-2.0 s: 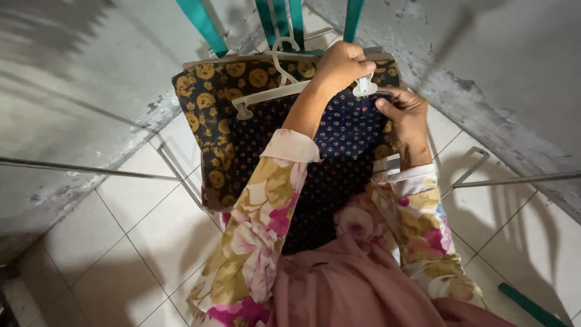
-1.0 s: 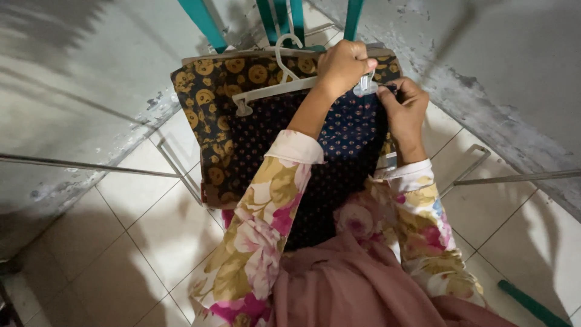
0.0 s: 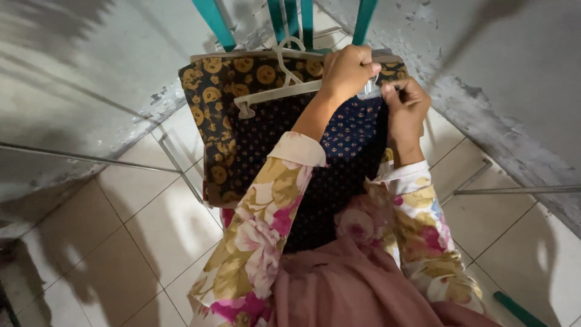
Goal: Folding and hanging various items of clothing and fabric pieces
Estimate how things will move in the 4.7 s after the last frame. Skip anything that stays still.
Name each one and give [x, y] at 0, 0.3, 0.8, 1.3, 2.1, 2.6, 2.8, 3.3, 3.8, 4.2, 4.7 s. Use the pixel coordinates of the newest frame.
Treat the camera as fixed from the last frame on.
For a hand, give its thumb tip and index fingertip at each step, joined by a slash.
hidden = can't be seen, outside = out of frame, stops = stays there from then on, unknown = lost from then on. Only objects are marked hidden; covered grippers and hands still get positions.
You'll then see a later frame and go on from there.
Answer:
navy patterned shorts: [336, 167] [335, 168] [336, 169] [335, 169] [319, 161] [310, 164] [313, 163] [305, 168] [332, 111] [303, 127] [313, 124]
white plastic clip hanger: [297, 88] [295, 90] [295, 91] [294, 92] [299, 90] [295, 90] [296, 90] [294, 100] [210, 99] [210, 138] [208, 135]
left hand: [377, 68]/[367, 75] [374, 71]/[365, 74] [373, 69]/[362, 73] [371, 70]/[360, 77] [242, 123]/[226, 115] [232, 117]/[231, 122] [230, 113]/[232, 117] [259, 116]/[250, 128] [216, 165]/[213, 160] [231, 190]/[232, 189] [225, 159]/[222, 158]
right hand: [385, 87]/[385, 88] [383, 81]/[384, 84] [386, 79]/[384, 81] [377, 84]/[376, 85] [385, 88]/[380, 96] [364, 80]/[368, 85] [380, 96]/[379, 99] [364, 157]/[370, 155] unknown

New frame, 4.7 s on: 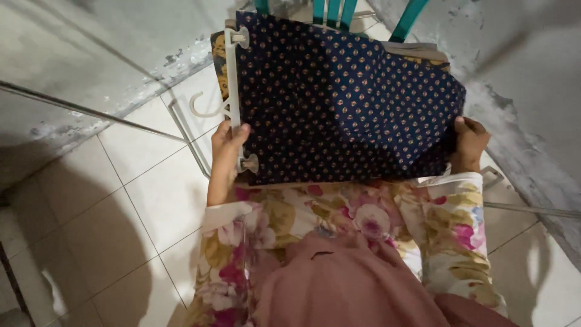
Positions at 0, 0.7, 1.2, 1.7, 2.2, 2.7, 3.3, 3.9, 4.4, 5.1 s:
navy patterned shorts: [340, 107] [339, 107] [336, 108] [334, 109] [340, 104] [335, 100] [331, 110] [331, 106] [332, 109] [334, 117]
white plastic clip hanger: [233, 102] [224, 114] [221, 116] [225, 108] [233, 105] stops
left hand: [247, 131]/[244, 128] [244, 142]/[232, 136] [242, 139]/[231, 134] [238, 136]/[231, 132] [250, 127]/[240, 117] [234, 111]/[239, 110] [239, 126]/[240, 113] [241, 111]/[238, 111] [241, 115]/[236, 111] [229, 42]/[231, 35]
right hand: [460, 121]/[460, 120] [429, 99]/[458, 90] [381, 89]/[392, 72] [443, 129]/[451, 130] [456, 119]/[462, 121] [409, 80]/[411, 74] [355, 82]/[355, 57] [352, 112]/[357, 88] [431, 106]/[454, 98] [367, 90]/[380, 66]

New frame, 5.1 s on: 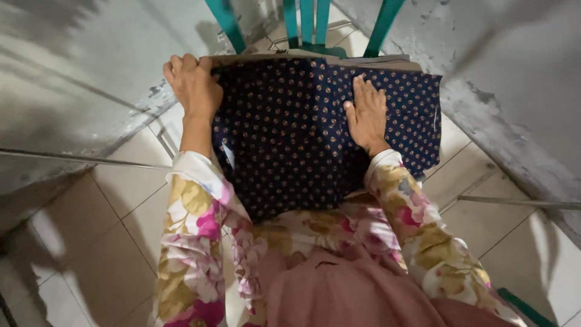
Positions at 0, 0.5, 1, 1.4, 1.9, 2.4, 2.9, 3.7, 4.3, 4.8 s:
navy patterned shorts: [318, 132] [317, 131] [319, 123] [324, 122] [331, 122] [335, 122] [320, 120] [313, 125] [315, 119] [318, 118]
left hand: [207, 71]/[208, 64] [273, 102]/[257, 86] [261, 105]/[245, 87] [258, 108]/[237, 91] [280, 105]/[274, 92] [281, 120]/[271, 100] [280, 123]/[270, 103] [281, 125]/[270, 104] [280, 121]/[269, 101] [313, 179]/[300, 146]
right hand: [347, 103]/[357, 78] [332, 93]/[326, 75] [366, 106]/[376, 87] [410, 128]/[432, 117] [283, 163]/[307, 100] [452, 95]/[456, 83] [433, 106]/[440, 101] [407, 86]/[426, 78] [392, 127]/[413, 111] [345, 152]/[351, 121]

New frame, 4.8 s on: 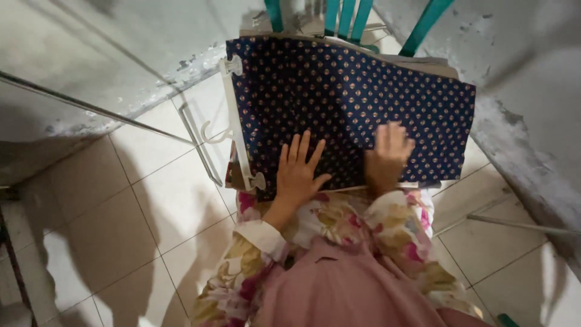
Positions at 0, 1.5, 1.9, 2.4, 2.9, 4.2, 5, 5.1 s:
navy patterned shorts: [345, 114] [331, 120] [335, 118] [342, 117] [370, 89] [360, 130] [357, 123] [358, 119]
white plastic clip hanger: [235, 125] [233, 133] [236, 131] [226, 143] [196, 67] [242, 112] [243, 118] [243, 118]
left hand: [332, 173]/[325, 138] [229, 86]/[223, 77] [238, 85]/[229, 68] [230, 105]/[210, 67] [179, 131]/[176, 130] [238, 179]/[231, 169] [286, 147]/[279, 131] [288, 143]/[281, 127]
right hand: [365, 151]/[377, 121] [400, 90]/[393, 68] [397, 86]/[387, 60] [445, 95]/[450, 77] [537, 110]/[540, 95] [496, 156]/[511, 150] [466, 148]/[465, 147] [466, 145]/[470, 144]

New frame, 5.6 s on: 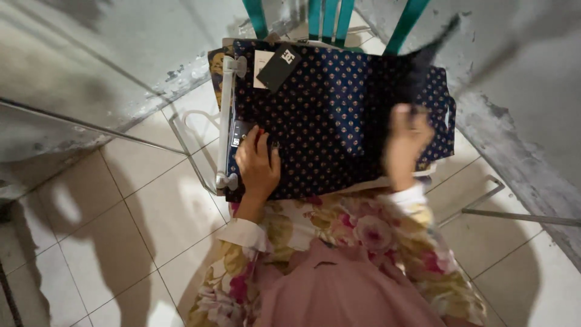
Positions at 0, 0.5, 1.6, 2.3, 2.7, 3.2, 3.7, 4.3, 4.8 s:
navy patterned shorts: [336, 120] [335, 121] [333, 124] [329, 117] [333, 120] [333, 122] [327, 128] stops
left hand: [276, 149]/[267, 134] [258, 140]/[252, 128] [290, 127]/[279, 105] [344, 171]/[346, 162] [318, 153]/[329, 140] [293, 131]/[292, 116] [293, 137]/[291, 121] [291, 137]/[287, 122] [289, 138]/[283, 122]
right hand: [400, 104]/[399, 115] [364, 115]/[363, 107] [395, 78]/[402, 69] [405, 124]/[420, 104] [343, 143]/[359, 122] [358, 105]/[364, 85] [392, 82]/[398, 73] [361, 135]/[365, 105] [329, 101]/[332, 77]

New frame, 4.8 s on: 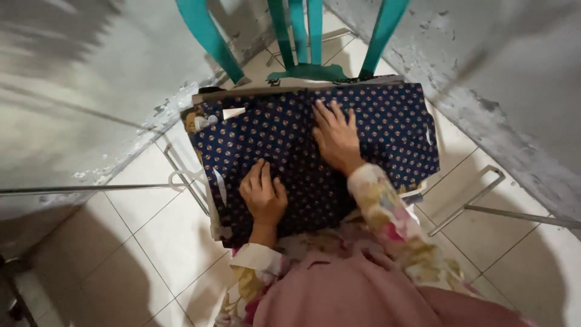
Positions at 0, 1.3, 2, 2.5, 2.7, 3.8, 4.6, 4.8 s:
navy patterned shorts: [310, 159] [322, 156] [325, 148] [353, 154] [329, 153] [315, 153] [318, 151] [321, 156]
left hand: [277, 177]/[269, 161] [255, 210]/[227, 207] [252, 198]/[246, 191] [261, 199]/[249, 184] [261, 199]/[250, 185] [264, 140]/[248, 125] [255, 147]/[234, 129] [255, 145]/[234, 129]
right hand: [313, 130]/[313, 106] [362, 161]/[368, 148] [259, 217]/[250, 188] [463, 136]/[472, 120] [444, 155]/[445, 157] [321, 129]/[333, 103] [393, 92]/[408, 83] [361, 120]/[376, 99]

